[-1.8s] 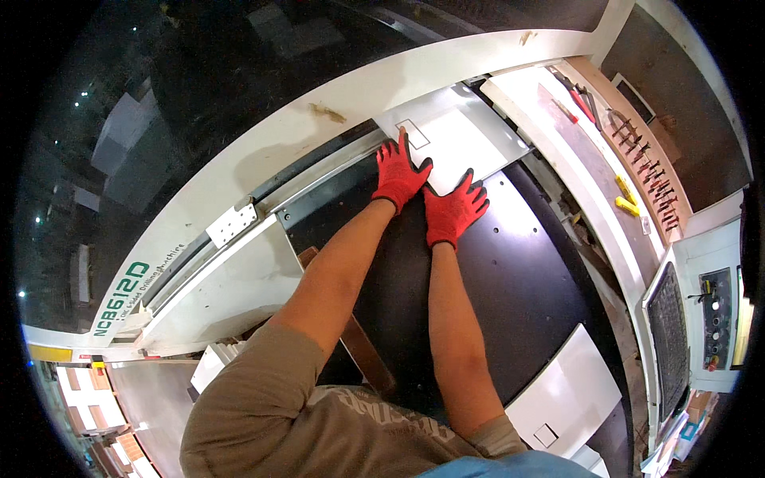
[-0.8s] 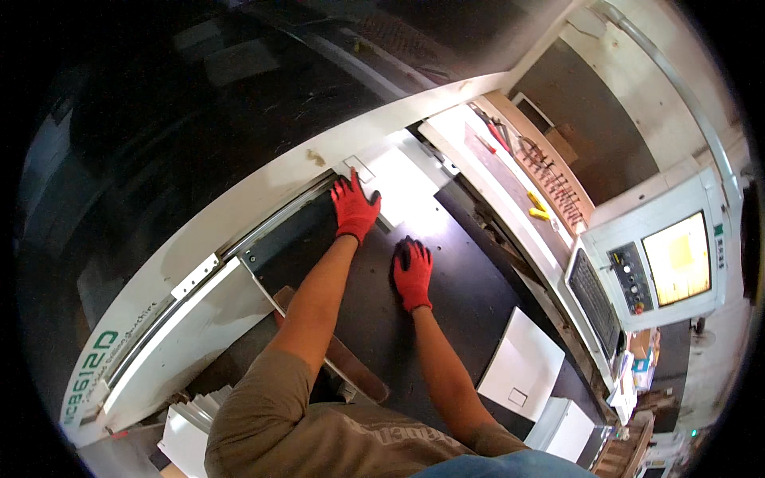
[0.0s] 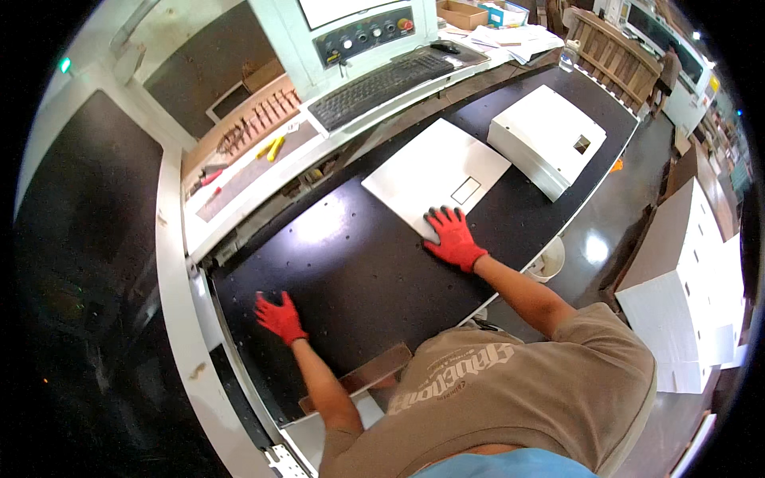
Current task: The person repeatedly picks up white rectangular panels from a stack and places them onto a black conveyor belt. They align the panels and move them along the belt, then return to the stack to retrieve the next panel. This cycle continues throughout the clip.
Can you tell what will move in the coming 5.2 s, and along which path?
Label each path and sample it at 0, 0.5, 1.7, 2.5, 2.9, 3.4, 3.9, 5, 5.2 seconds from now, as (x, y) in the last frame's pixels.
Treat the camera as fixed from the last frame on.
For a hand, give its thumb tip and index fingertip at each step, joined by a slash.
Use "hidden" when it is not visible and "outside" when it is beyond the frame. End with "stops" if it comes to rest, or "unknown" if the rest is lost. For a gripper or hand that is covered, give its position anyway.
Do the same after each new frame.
white panel with rectangular cutout: (435, 174) (428, 207) (440, 230) (447, 219) (526, 140) (549, 131) stops
small white rectangular offcut: (466, 190) (443, 236) hidden hidden hidden hidden hidden hidden hidden
left hand: (284, 294)/(258, 294) (424, 284)/(398, 256) (412, 308)/(393, 287) (367, 266)/(396, 246) (445, 270)/(450, 263) (460, 274)/(461, 265) (468, 214)/(464, 218) (484, 125)/(472, 114) (471, 121)/(462, 113)
right hand: (423, 244)/(426, 216) (444, 251)/(442, 226) (568, 229)/(574, 223) (489, 272)/(493, 236) (551, 199)/(560, 192) (569, 156)/(588, 164) (597, 135)/(610, 139) (600, 137)/(596, 133) (599, 135)/(599, 133)

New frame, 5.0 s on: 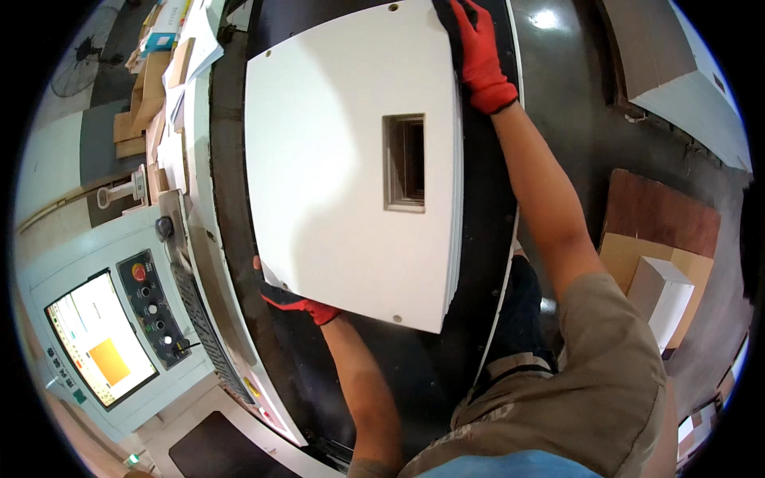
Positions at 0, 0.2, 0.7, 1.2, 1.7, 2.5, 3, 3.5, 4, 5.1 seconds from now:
white panel with rectangular cutout: (353, 167) (345, 165) (337, 161) (324, 166) (301, 164) stops
stack of white panels with cutouts: (356, 172) (356, 167) (357, 163) (331, 174) (322, 162) stops
left hand: (285, 264)/(265, 257) (274, 280)/(260, 259) (278, 272)/(262, 256) (306, 271)/(298, 248) (383, 349)/(365, 339) (420, 416)/(404, 401) (428, 435)/(422, 435) (419, 438)/(417, 437) stops
right hand: (437, 1)/outside (432, 6)/outside (420, 12)/(416, 7) (453, 10)/(440, 12) (321, 131)/(316, 120) (412, 387)/(406, 379) (424, 442)/(418, 436) stops

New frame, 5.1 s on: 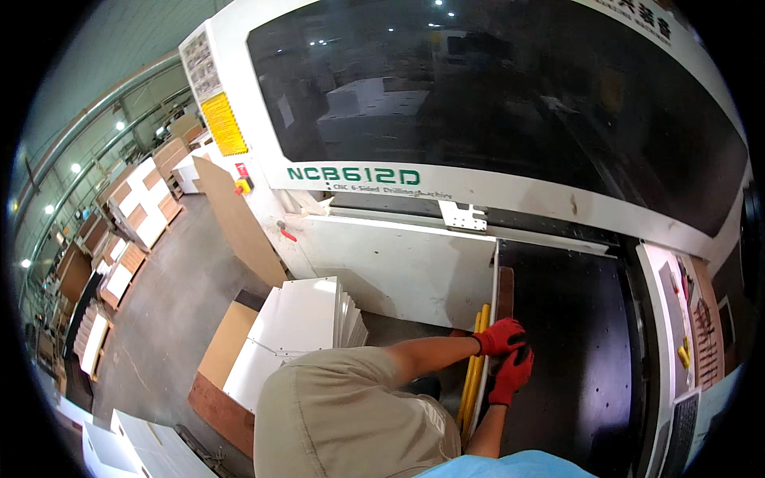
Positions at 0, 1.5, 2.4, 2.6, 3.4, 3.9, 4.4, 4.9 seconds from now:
white panel with rectangular cutout: hidden hidden hidden hidden hidden hidden (612, 309) (616, 324)
left hand: (524, 346)/(521, 341) (526, 348)/(525, 339) (525, 347)/(524, 338) (528, 351)/(530, 341) (517, 350)/(521, 340) (518, 353)/(523, 345) (551, 331)/(551, 319) (590, 277)/(590, 259)
right hand: (518, 349)/(526, 343) (521, 352)/(529, 345) (526, 349)/(530, 346) (526, 355)/(527, 355) (511, 356)/(521, 355) (510, 361)/(522, 362) (514, 369)/(526, 368) (591, 363)/(602, 382)

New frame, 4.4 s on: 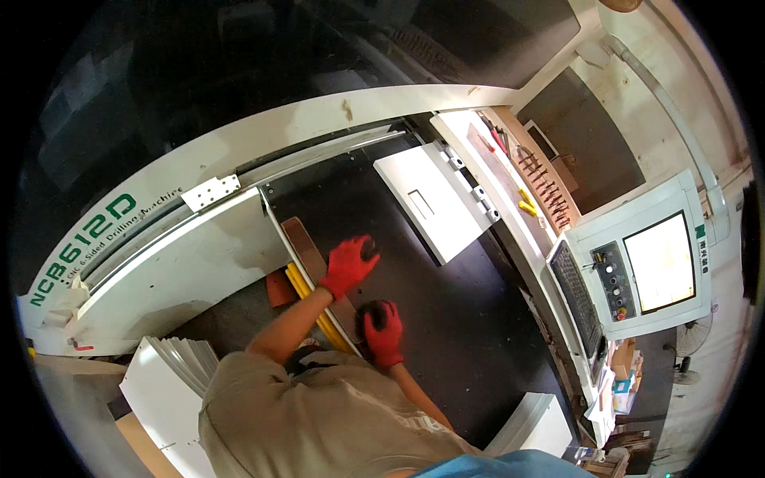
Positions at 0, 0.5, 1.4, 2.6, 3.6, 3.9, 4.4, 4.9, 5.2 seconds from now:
white panel with rectangular cutout: (433, 201) (442, 211) (467, 254) (496, 355) stops
white panel with rectangular cutout: hidden hidden (394, 209) (405, 264) (399, 265) (380, 277) (391, 266) (393, 257) (393, 251)
plain white panel: (161, 388) (161, 388) (161, 388) (161, 388) (161, 388) (161, 388) (162, 401) (168, 397) (179, 396)
small white rectangular offcut: (421, 204) (426, 209) (448, 267) (488, 386) stops
left hand: (376, 255)/(367, 241) (384, 169)/(374, 149) (374, 187)/(383, 168) (341, 241)/(328, 216) (330, 256)/(318, 227) (304, 282)/(282, 254) (206, 378)/(180, 394) (214, 399)/(199, 402) (225, 396)/(207, 402)
right hand: (367, 313)/(377, 303) (433, 255)/(454, 262) (452, 301)/(482, 299) (376, 332)/(412, 309) (398, 338)/(417, 318) (407, 345)/(418, 330) (386, 324)/(382, 310) (349, 326)/(344, 313) (338, 327)/(334, 314)

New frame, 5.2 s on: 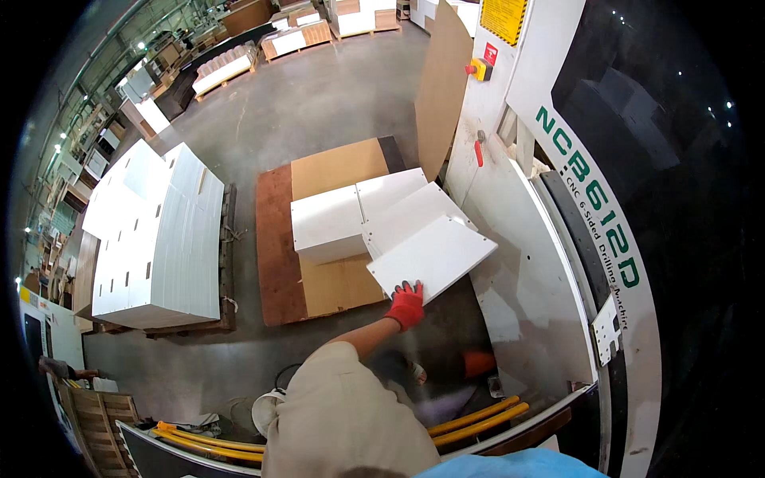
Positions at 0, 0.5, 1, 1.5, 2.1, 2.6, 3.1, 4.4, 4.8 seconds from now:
plain white panel: (433, 259) (505, 334) outside outside outside hidden hidden hidden hidden
left hand: (418, 305)/(414, 281) (420, 304)/(434, 295) (497, 434)/(508, 433) (522, 470)/(550, 441) (562, 474)/(586, 452) (586, 466)/(615, 449) (590, 468)/(618, 450) outside/(602, 464) outside/(601, 465)
right hand: (465, 439)/(480, 439) outside outside (472, 474)/outside outside outside (564, 477)/outside outside outside

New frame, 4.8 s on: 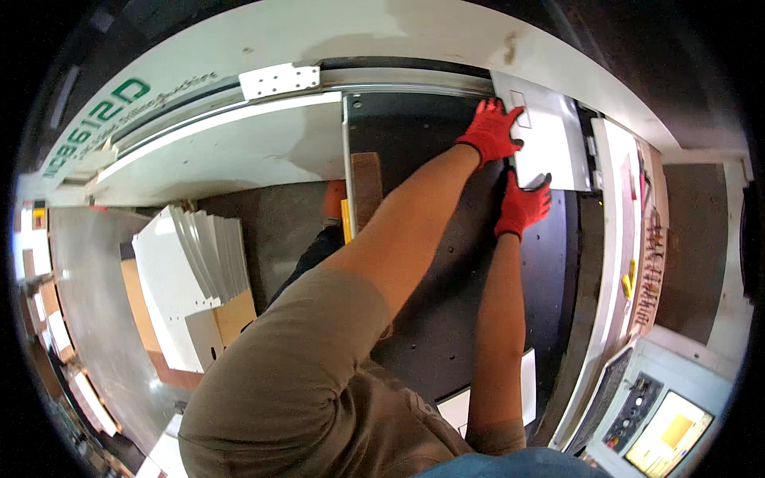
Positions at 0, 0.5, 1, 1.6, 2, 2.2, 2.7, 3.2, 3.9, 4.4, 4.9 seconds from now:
white panel with rectangular cutout: (524, 388) (524, 388) (524, 388) (524, 388) (491, 409) (495, 401) (486, 399) (459, 392) (444, 401) outside outside
small white rectangular offcut: (469, 433) (469, 433) (469, 433) (469, 433) (464, 429) (469, 414) (434, 457) hidden hidden hidden hidden
left hand: (522, 148)/(521, 106) (517, 147)/(517, 109) (518, 147)/(515, 111) (509, 201)/(521, 159) (468, 328)/(510, 312) (446, 377)/(484, 372) (452, 377)/(483, 373) (407, 364)/(449, 357) (452, 362)/(448, 356) (441, 474)/(468, 473) (463, 463)/(479, 461)
right hand: (509, 172)/(552, 177) (504, 172)/(550, 179) (506, 191)/(535, 192) (425, 317)/(450, 322) (467, 412)/(474, 431) (467, 402)/(477, 416) (430, 457)/(439, 467) outside (371, 421)/(411, 438) outside outside

